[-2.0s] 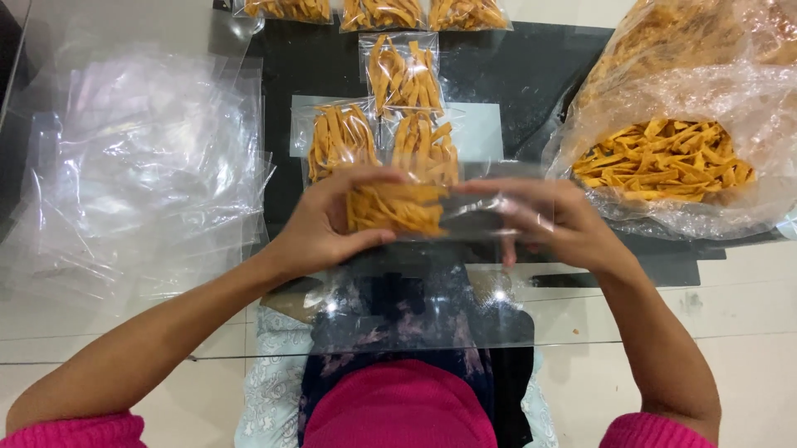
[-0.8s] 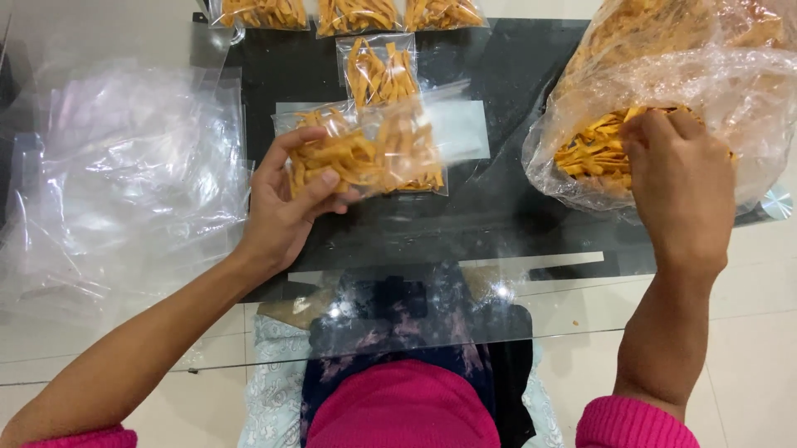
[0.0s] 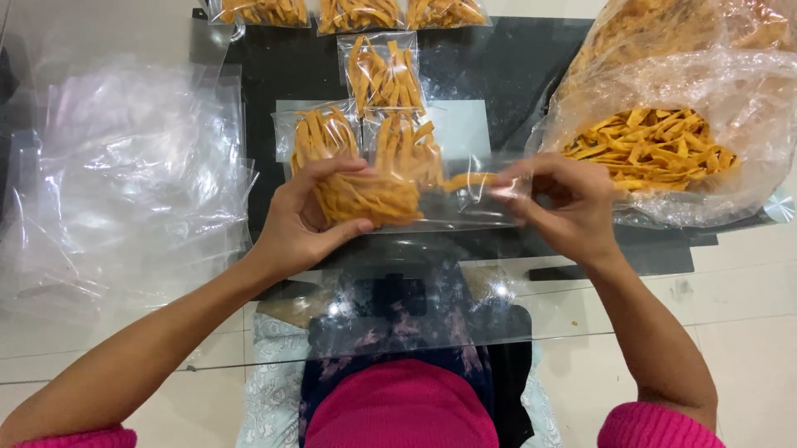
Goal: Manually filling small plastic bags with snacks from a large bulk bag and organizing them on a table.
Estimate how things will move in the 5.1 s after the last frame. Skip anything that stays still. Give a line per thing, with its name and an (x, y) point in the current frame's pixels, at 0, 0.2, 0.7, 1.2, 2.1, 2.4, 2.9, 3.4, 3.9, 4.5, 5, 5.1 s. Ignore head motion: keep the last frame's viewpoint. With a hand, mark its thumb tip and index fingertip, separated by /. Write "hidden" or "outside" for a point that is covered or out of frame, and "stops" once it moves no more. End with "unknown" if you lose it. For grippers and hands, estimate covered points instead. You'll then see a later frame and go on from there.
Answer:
small clear plastic bag of snack strips: (405, 197) (408, 203) (412, 217) (363, 130) (393, 168) (390, 167) (399, 190) (406, 211) (390, 173) (389, 143) (390, 162) (391, 163)
orange snack strip: (468, 180) (448, 174) (403, 198) hidden hidden hidden hidden hidden hidden hidden hidden hidden
orange snack strip: hidden hidden hidden hidden hidden hidden (468, 182) (403, 189) (438, 177) (427, 109) (411, 148) (421, 152)
left hand: (373, 223)/(359, 159) (378, 232)/(368, 162) (381, 239)/(384, 173) (338, 183)/(310, 116) (349, 189)/(342, 141) (346, 186)/(340, 141) (361, 206)/(353, 143) (365, 217)/(363, 156) (367, 214)/(320, 117) (353, 211)/(343, 138) (340, 188)/(326, 151) (331, 182)/(311, 150)
right hand: (500, 195)/(500, 178) (505, 188)/(482, 177) (474, 229)/(439, 200) (594, 147)/(601, 150) (590, 120)/(603, 124) (621, 109)/(637, 120) (496, 182)/(496, 169) (478, 216)/(441, 183) (466, 191)/(459, 188) (476, 93)/(455, 105) (494, 199)/(434, 134) (494, 205)/(425, 142)

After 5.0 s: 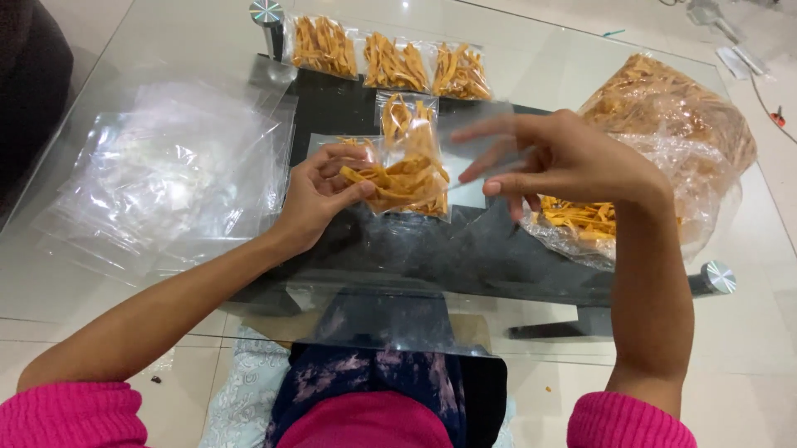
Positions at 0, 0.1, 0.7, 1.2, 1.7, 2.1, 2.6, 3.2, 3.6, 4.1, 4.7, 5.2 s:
small clear plastic bag of snack strips: (417, 168) (418, 169) (407, 157) (399, 169) (400, 167) (397, 162) (396, 163) (402, 167) (395, 166) (396, 168) (386, 162) (389, 165)
left hand: (371, 188)/(365, 159) (367, 181)/(357, 154) (349, 149)/(360, 126) (367, 182)/(351, 145) (366, 177)/(356, 153) (363, 178)/(351, 153) (344, 158)/(358, 156) (370, 187)/(362, 146) (370, 187)/(358, 138) (372, 191)/(356, 138) (366, 174)/(347, 140) (374, 182)/(350, 137)
right hand: (492, 196)/(455, 147) (492, 202)/(446, 156) (471, 184)/(445, 155) (457, 221)/(418, 190) (465, 208)/(414, 161) (463, 186)/(426, 161) (457, 194)/(415, 177) (457, 205)/(411, 184) (445, 206)/(403, 177) (442, 209)/(408, 192) (433, 197)/(394, 161) (433, 203)/(393, 179)

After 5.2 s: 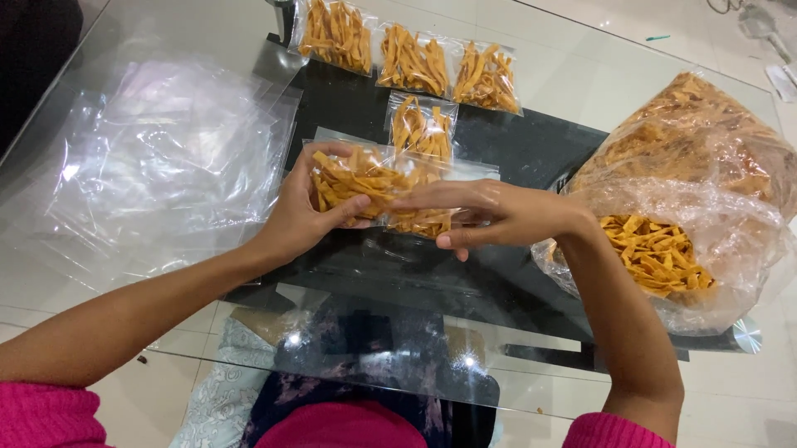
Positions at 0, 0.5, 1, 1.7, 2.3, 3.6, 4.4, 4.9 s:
small clear plastic bag of snack strips: (389, 189) (385, 185) (388, 188) (384, 186) (375, 163) (394, 209) (383, 215) (388, 217)
orange snack strip: hidden hidden hidden hidden hidden (431, 243) (398, 254) (418, 244)
left hand: (370, 205)/(348, 150) (370, 202)/(346, 156) (364, 201)/(348, 163) (345, 169)/(344, 162) (313, 152)/(319, 138) (318, 164)/(340, 159) (334, 183)/(340, 167) (369, 221)/(350, 168)
right hand: (434, 241)/(391, 205) (442, 242)/(395, 188) (431, 242)/(385, 200) (434, 227)/(395, 163) (561, 226)/(555, 191) (461, 254)/(472, 237) (437, 259)/(434, 250) (450, 246)/(452, 238)

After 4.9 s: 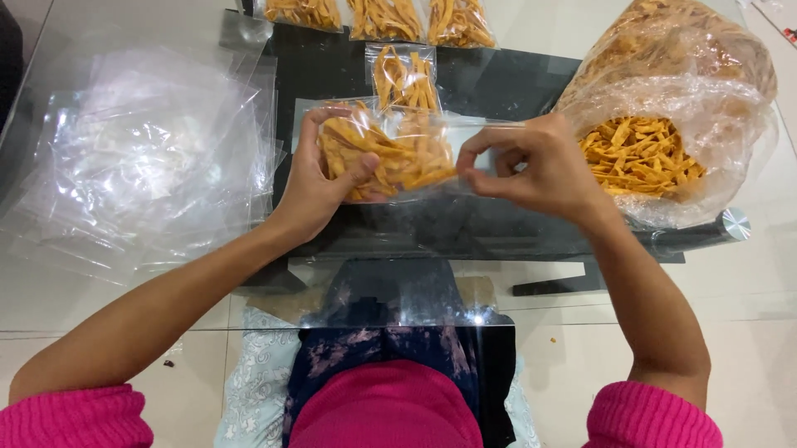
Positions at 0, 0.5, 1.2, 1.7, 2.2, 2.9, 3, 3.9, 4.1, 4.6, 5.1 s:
small clear plastic bag of snack strips: (398, 156) (393, 176) (392, 151) (393, 150) (392, 155) (399, 177) (400, 172) (397, 156) (397, 158) (397, 158) (413, 154)
long orange snack strip: hidden hidden hidden hidden hidden hidden hidden hidden hidden (501, 159) (458, 118)
left hand: (383, 159)/(353, 114) (388, 189)/(363, 128) (375, 161)/(337, 108) (371, 157)/(338, 107) (376, 159)/(340, 114) (383, 181)/(356, 121) (384, 182)/(357, 118) (356, 143)/(347, 120) (355, 142)/(350, 121) (354, 140)/(347, 122) (383, 183)/(362, 123)
right hand: (460, 175)/(462, 167) (428, 189)/(428, 178) (445, 173)/(425, 145) (445, 168)/(432, 151) (442, 182)/(432, 168) (455, 212)/(407, 206) (454, 216)/(404, 196) (634, 131)/(623, 147) (635, 140)/(631, 135) (544, 163)/(559, 159) (498, 129)/(520, 119)

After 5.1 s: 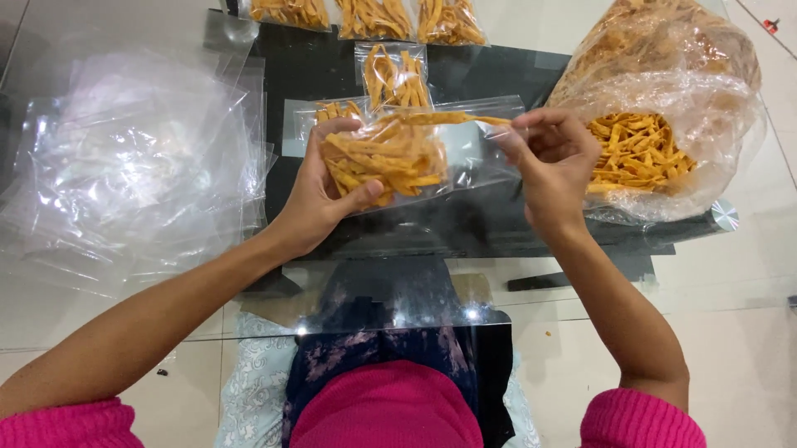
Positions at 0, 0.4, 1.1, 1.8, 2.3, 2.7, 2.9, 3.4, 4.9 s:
small clear plastic bag of snack strips: (408, 156) (407, 155) (409, 176) (397, 153) (398, 144) (393, 140) (395, 141) (396, 147) (396, 149)
long orange snack strip: (453, 118) (447, 121) (400, 158) hidden hidden hidden hidden hidden hidden
left hand: (379, 185)/(356, 126) (377, 186)/(354, 123) (380, 197)/(359, 128) (347, 146)/(359, 138) (339, 133)/(339, 122) (325, 119)/(339, 124) (319, 119)/(341, 129) stops
right hand: (493, 128)/(515, 118) (495, 130)/(515, 124) (462, 177)/(449, 160) (482, 170)/(472, 165) (613, 146)/(607, 143) (549, 153)/(562, 146) (561, 133)/(574, 135) (569, 138)/(570, 132) (539, 164)/(559, 160)

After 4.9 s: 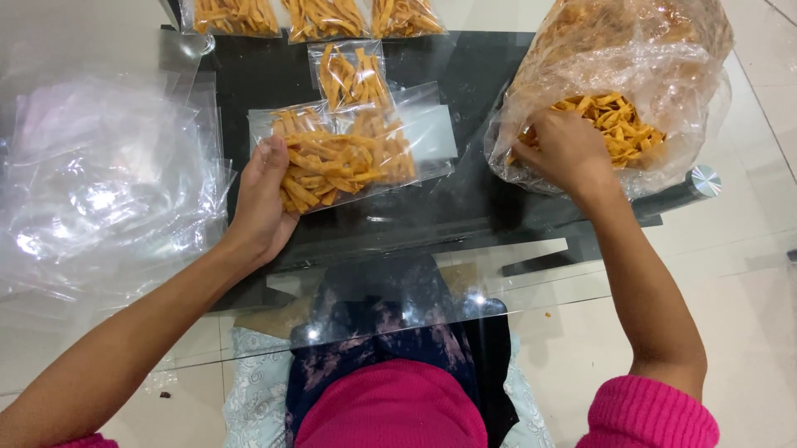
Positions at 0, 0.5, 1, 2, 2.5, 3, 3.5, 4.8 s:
small clear plastic bag of snack strips: (355, 153) (353, 151) (356, 153) (351, 153) (318, 125) (325, 127) (329, 133) (332, 142)
left hand: (271, 135)/(294, 141) (269, 135)/(294, 142) (277, 140)/(297, 133) (305, 168)/(292, 132) (293, 148)/(276, 127) (297, 146)/(277, 125) (303, 147)/(281, 128) (312, 162)/(283, 128)
right hand: (510, 149)/(531, 143) (557, 114)/(562, 107) (570, 123)/(585, 97) (444, 118)/(403, 110) (553, 155)/(549, 150) (539, 124)/(559, 124) (563, 116)/(566, 117) (580, 118)/(589, 116)

